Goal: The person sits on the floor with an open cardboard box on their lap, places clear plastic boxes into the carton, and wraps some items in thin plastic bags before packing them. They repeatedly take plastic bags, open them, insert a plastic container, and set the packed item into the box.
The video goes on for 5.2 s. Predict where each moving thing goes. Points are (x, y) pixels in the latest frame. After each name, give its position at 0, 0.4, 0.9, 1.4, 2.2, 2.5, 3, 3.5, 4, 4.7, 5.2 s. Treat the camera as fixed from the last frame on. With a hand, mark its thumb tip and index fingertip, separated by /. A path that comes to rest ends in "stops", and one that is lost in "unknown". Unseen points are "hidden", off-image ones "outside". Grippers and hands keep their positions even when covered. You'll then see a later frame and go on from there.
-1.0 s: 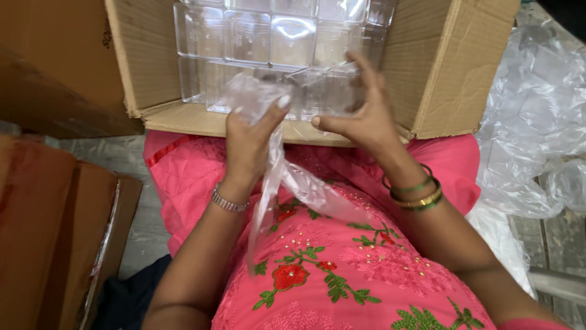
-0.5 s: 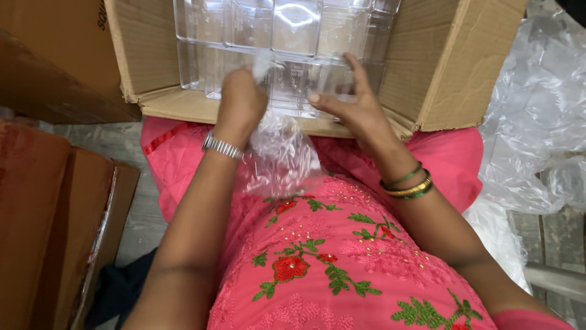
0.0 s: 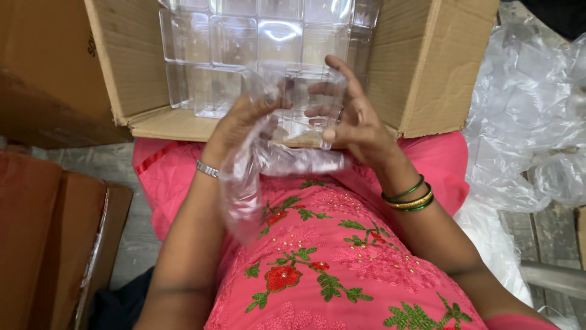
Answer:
clear plastic container: (309, 108) (311, 112) (308, 117) (310, 115) hidden hidden hidden (322, 101) (322, 101) (319, 110) (372, 153)
thin transparent plastic bag: (270, 151) (292, 165) (299, 164) (299, 162) (303, 138) (310, 135) (321, 134) (330, 150) (240, 222) (307, 57) (375, 136)
thin transparent plastic bag: (241, 188) (255, 196) (265, 197) (272, 199) hidden hidden hidden hidden hidden (274, 170) (284, 193)
left hand: (280, 102)/(285, 83) (295, 104)/(297, 84) (289, 103)/(296, 89) (291, 107)/(299, 94) (287, 94)/(284, 83) (292, 102)/(286, 92) (298, 92)/(295, 78) (292, 105)/(288, 94) (274, 105)/(290, 123) (290, 83)/(293, 95) (323, 117)/(318, 139)
right hand: (330, 136)/(335, 59) (314, 140)/(343, 58) (308, 154)/(329, 66) (315, 158)/(325, 68) (336, 82)/(331, 60) (343, 91)/(351, 80) (360, 97)/(368, 72) (367, 103)/(362, 107) (335, 178)/(336, 186) (350, 89)/(338, 86) (369, 133)/(350, 125)

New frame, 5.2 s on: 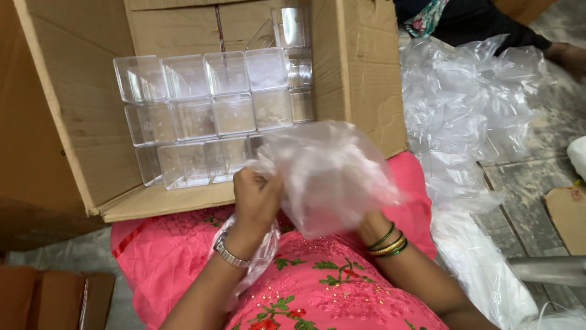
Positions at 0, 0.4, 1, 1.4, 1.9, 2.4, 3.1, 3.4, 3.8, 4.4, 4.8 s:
clear plastic container: (328, 192) (350, 245) (458, 166) hidden hidden hidden hidden hidden hidden hidden hidden
clear plastic container: hidden hidden hidden hidden hidden (268, 151) (268, 151) (268, 151) (270, 156) (292, 186) (296, 196)
thin transparent plastic bag: (330, 176) (344, 242) (458, 159) hidden hidden hidden hidden hidden hidden hidden hidden
thin transparent plastic bag: (259, 248) (262, 252) (283, 199) (276, 193) (273, 193) (261, 202) (267, 165) (269, 155) (252, 123) (279, 189) (277, 180)
left hand: (280, 169)/(281, 189) (302, 178)/(297, 186) (285, 164)/(289, 157) (274, 160)/(281, 156) (247, 164)/(251, 158) (244, 167)/(245, 165) (253, 145)/(245, 151) (250, 152)/(251, 149) (257, 141)/(258, 140) (267, 159)/(277, 159) (293, 176)/(284, 160)
right hand: (322, 175)/(305, 171) (362, 215)/(341, 204) (467, 166)/(487, 171) (480, 106)/(510, 123) (291, 143)/(291, 139) (289, 170)/(285, 167) (308, 124)/(316, 113) (291, 142)/(282, 131) (301, 145)/(288, 132) (317, 153)/(302, 141) (327, 151)/(309, 156)

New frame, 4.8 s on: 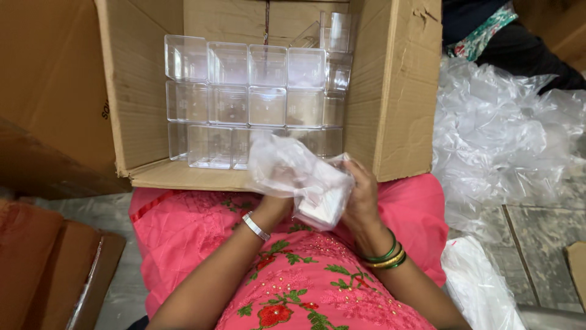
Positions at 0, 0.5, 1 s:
clear plastic container: (322, 196) (330, 204) (332, 226)
thin transparent plastic bag: (298, 179) (362, 177) (273, 232)
left hand: (314, 177)/(308, 160) (312, 150)/(307, 151) (325, 189)/(322, 186)
right hand: (352, 159)/(333, 161) (340, 165)/(324, 159) (342, 212)/(315, 177)

